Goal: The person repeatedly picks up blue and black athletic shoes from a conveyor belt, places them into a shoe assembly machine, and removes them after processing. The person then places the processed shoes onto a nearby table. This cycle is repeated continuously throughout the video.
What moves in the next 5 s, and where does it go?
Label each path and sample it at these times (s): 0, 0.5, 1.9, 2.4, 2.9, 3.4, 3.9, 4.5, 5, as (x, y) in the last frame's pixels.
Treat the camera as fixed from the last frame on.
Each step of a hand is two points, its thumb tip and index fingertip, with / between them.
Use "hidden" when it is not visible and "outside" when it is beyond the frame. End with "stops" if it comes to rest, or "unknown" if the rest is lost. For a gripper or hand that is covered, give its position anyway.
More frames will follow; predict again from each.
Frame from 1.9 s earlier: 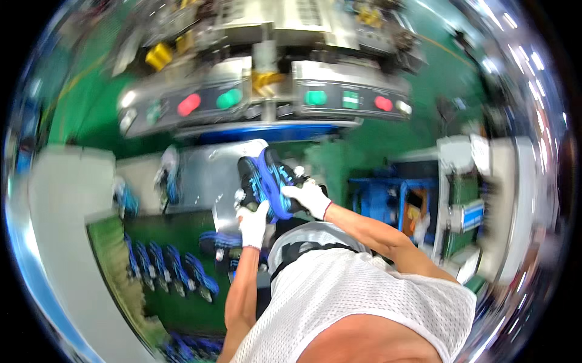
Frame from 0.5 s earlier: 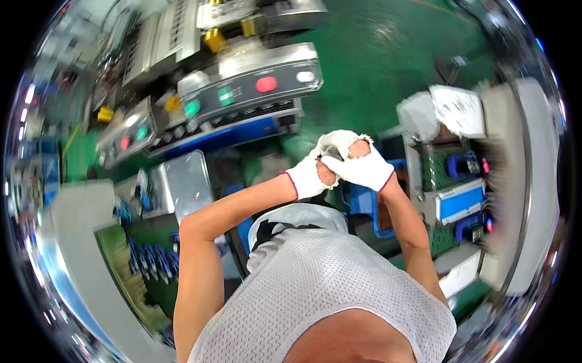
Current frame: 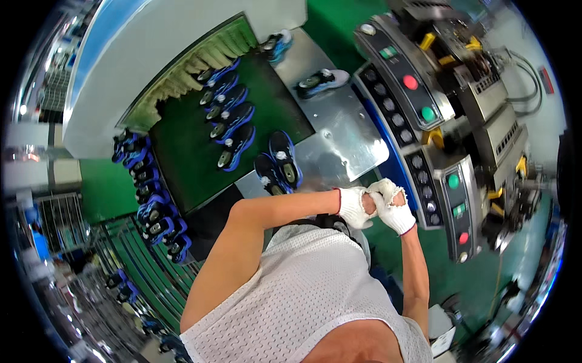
blue and black athletic shoe: (236, 147) (243, 141) (473, 149) (451, 148) (442, 153) (448, 164) (451, 50) (438, 66) (460, 56)
blue and black athletic shoe: hidden hidden (498, 51) (498, 51) (461, 45) (449, 47) (418, 49) (304, 155) (313, 148)
left hand: (368, 224)/(377, 214) (251, 151)/(239, 143) (404, 110)/(408, 98) (407, 86)/(410, 75) (428, 47)/(430, 35) (439, 45)/(432, 29) (371, 74)/(361, 52) (299, 177)/(284, 165) (331, 167)/(311, 150)
right hand: (373, 194)/(373, 191) (373, 175)/(374, 164) (464, 176)/(460, 151) (445, 175)/(440, 158) (433, 180)/(433, 167) (442, 186)/(438, 185) (457, 53)/(453, 50) (442, 56)/(443, 60) (441, 67)/(457, 57)

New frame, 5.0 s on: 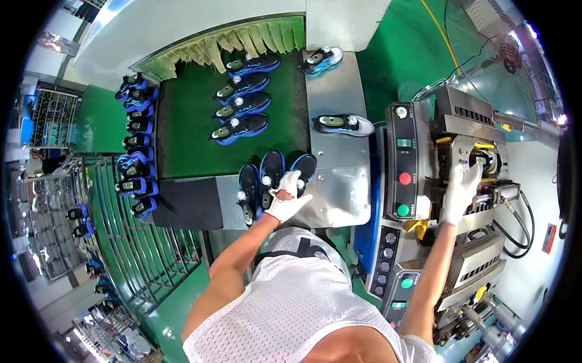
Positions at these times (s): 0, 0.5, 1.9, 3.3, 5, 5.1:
blue and black athletic shoe: (299, 174) (299, 174) (299, 174) (299, 174) (379, 286) (387, 300)
blue and black athletic shoe: (240, 129) (250, 126) (385, 318) (459, 278) hidden hidden
blue and black athletic shoe: hidden hidden (458, 256) (310, 176) (345, 311) (342, 322)
left hand: (308, 196)/(299, 173) (245, 138)/(244, 120) (448, 259)/(457, 242) (316, 188)/(296, 170) (362, 277)/(380, 263) (372, 291)/(387, 283)
right hand: (458, 165)/(479, 163) (375, 226)/(401, 212) (363, 322)/(363, 314) (455, 270)/(463, 277) (338, 309)/(330, 307) (338, 317)/(328, 328)

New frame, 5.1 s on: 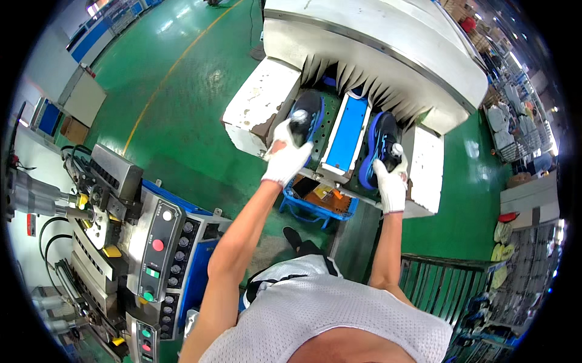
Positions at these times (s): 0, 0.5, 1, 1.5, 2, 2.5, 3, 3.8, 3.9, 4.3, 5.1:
blue and black athletic shoe: hidden hidden hidden hidden hidden (55, 193) (55, 193) (55, 193) (55, 193) (55, 193) (80, 182)
blue and black athletic shoe: (305, 121) (327, 112) hidden hidden hidden hidden hidden hidden hidden hidden hidden
blue and black athletic shoe: (380, 148) (388, 134) hidden hidden hidden hidden hidden hidden hidden hidden hidden
blue and black athletic shoe: (201, 333) (201, 333) (197, 326) (208, 320) (204, 309) (165, 220) (177, 209) (169, 214) (171, 213) (181, 207) (202, 208)
left hand: (307, 144)/(288, 121) (300, 191)/(295, 185) (196, 317)/(196, 318) (227, 313)/(221, 317) (209, 305)/(193, 299) (174, 271)/(168, 261) (188, 255)/(183, 246) (191, 249)/(184, 242) (184, 250)/(176, 244) (117, 230)/(102, 224) (86, 168)/(75, 171)
right hand: (373, 161)/(399, 154) (340, 139)/(348, 120) (307, 192)/(304, 176) (290, 222)/(287, 202) (197, 296)/(206, 303) (191, 232)/(180, 217) (205, 221)/(192, 205) (189, 232)/(177, 211) (189, 232)/(178, 210) (197, 230)/(196, 215) (203, 241)/(202, 213)

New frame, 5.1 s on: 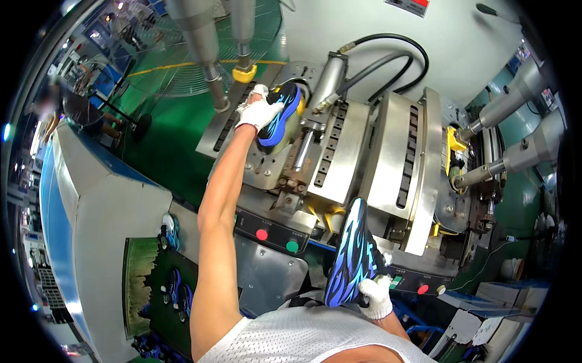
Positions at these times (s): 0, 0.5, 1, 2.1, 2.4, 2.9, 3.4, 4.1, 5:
blue and black athletic shoe: (277, 115) (224, 255) (251, 284) (255, 291) (257, 287) (258, 288) (260, 284) (258, 280) (259, 302)
blue and black athletic shoe: (355, 254) (285, 125) (327, 106) (332, 116) (327, 111) (326, 109) (283, 137) (283, 137) hidden
left hand: (282, 107)/(265, 91) (239, 262)/(218, 248) (268, 293)/(252, 290) (272, 300)/(257, 297) (273, 294)/(260, 292) (274, 293)/(261, 291) (274, 283)/(262, 281) (271, 281)/(255, 278) (194, 306)/(185, 307)
right hand: (360, 282)/(362, 261) (287, 124)/(290, 119) (307, 105)/(317, 103) (332, 79)/(334, 78) (311, 98)/(321, 95) (322, 99)/(328, 98) (296, 208)/(297, 178) (353, 283)/(352, 260) (367, 288)/(374, 269)

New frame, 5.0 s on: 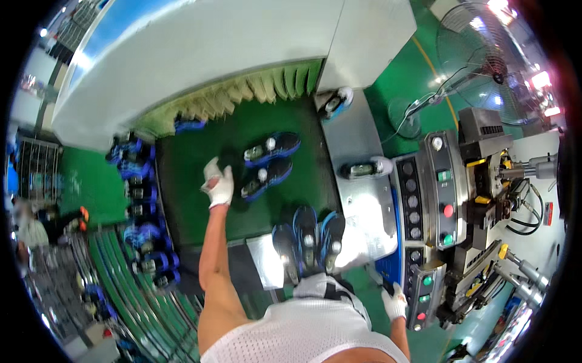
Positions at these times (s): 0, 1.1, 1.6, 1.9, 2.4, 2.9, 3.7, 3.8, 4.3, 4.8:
blue and black athletic shoe: (482, 278) (482, 278) (482, 278) (482, 278) (469, 247) (477, 260) (348, 234) (340, 232) (351, 236) (351, 236)
blue and black athletic shoe: (189, 123) (210, 176) (436, 239) (450, 307) (434, 332) (455, 316) (473, 269) (474, 268) (485, 271) (485, 271)
left hand: (228, 172)/(217, 163) (204, 177)/(198, 176) (412, 265)/(418, 259) (462, 274)/(479, 269) (465, 249)/(466, 233) (475, 258)/(475, 248) (343, 240)/(328, 225) (339, 238)/(323, 225) (342, 236)/(338, 221) (271, 194)/(262, 178)
right hand: (385, 295)/(397, 286) (350, 261)/(358, 246) (389, 252)/(401, 239) (427, 306)/(425, 296) (408, 335)/(407, 328) (434, 319)/(433, 315) (471, 260)/(472, 262) (473, 262)/(478, 265) (412, 276)/(435, 263) (390, 286)/(401, 276)

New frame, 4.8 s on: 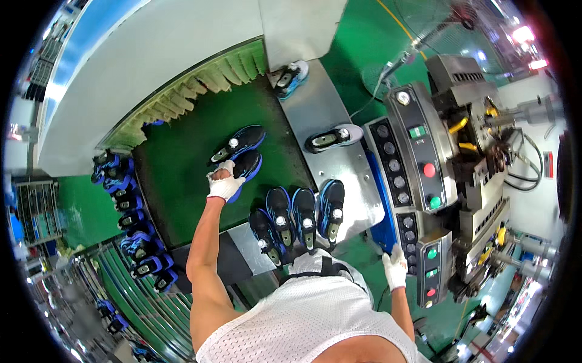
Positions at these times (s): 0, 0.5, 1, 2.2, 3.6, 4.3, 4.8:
blue and black athletic shoe: hidden hidden hidden hidden hidden (472, 118) (453, 104)
blue and black athletic shoe: (240, 172) (345, 203) (435, 228) (459, 200) (457, 198) (448, 203) (439, 223)
left hand: (243, 179)/(232, 165) (325, 164)/(336, 143) (447, 194)/(444, 180) (403, 144)/(396, 135) (416, 137)/(415, 123) (424, 132)/(427, 118) (450, 108)/(449, 87)
right hand: (384, 257)/(396, 245) (355, 215)/(333, 202) (416, 249)/(411, 218) (454, 214)/(443, 194) (449, 215)/(439, 200) (435, 221)/(429, 212) (421, 246)/(420, 242)

